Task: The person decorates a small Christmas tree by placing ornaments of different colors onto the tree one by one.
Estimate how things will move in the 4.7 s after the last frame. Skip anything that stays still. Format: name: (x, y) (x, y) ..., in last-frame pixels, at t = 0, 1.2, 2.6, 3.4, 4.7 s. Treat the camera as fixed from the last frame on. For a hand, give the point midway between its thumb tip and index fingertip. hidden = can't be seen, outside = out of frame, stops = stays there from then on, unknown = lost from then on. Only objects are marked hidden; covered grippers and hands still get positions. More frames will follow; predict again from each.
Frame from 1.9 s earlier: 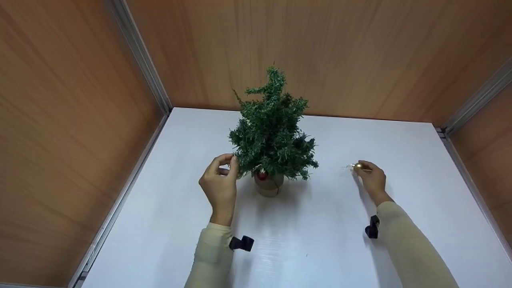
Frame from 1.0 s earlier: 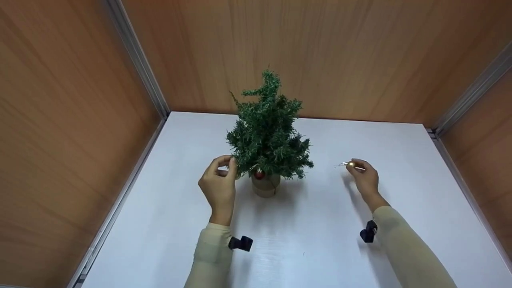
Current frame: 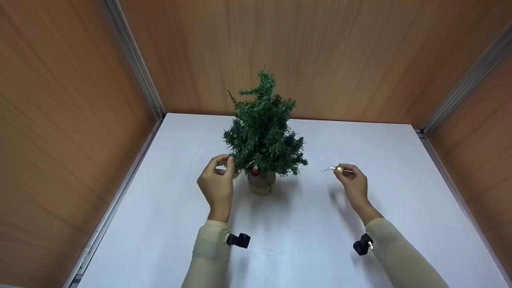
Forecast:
small gold ball ornament: (339, 170) (340, 175) (332, 177) (325, 178) (314, 180)
left hand: (227, 156) (226, 159) (257, 172) (273, 175) (296, 183)
right hand: (332, 169) (333, 174) (325, 176) (318, 176) (307, 178)

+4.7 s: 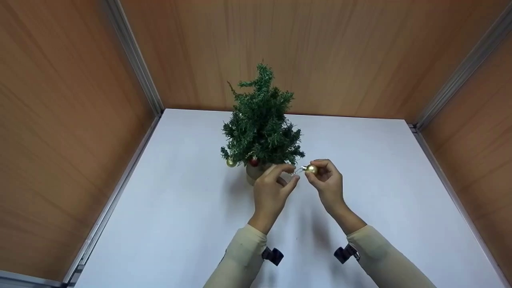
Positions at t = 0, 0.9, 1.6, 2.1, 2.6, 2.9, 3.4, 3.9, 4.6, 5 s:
small gold ball ornament: (311, 170) (310, 173) (308, 174) (303, 179) (295, 184) stops
right hand: (304, 168) (302, 171) (301, 173) (296, 178) (295, 182) (301, 178) (292, 177) stops

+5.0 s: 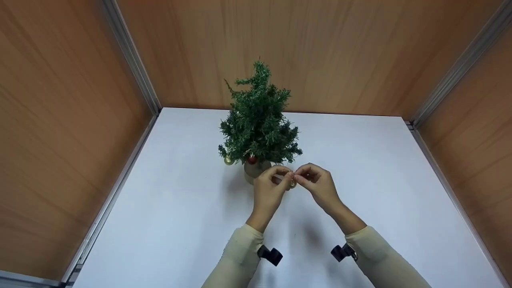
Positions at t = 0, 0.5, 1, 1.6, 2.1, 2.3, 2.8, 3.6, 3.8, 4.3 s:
small gold ball ornament: (292, 184) (295, 182) (293, 180) (292, 176) (294, 174) (293, 171) stops
left hand: (289, 173) (289, 172) (286, 169) (285, 166) (285, 165) stops
right hand: (289, 176) (291, 174) (289, 171) (287, 168) (289, 164) (289, 162) stops

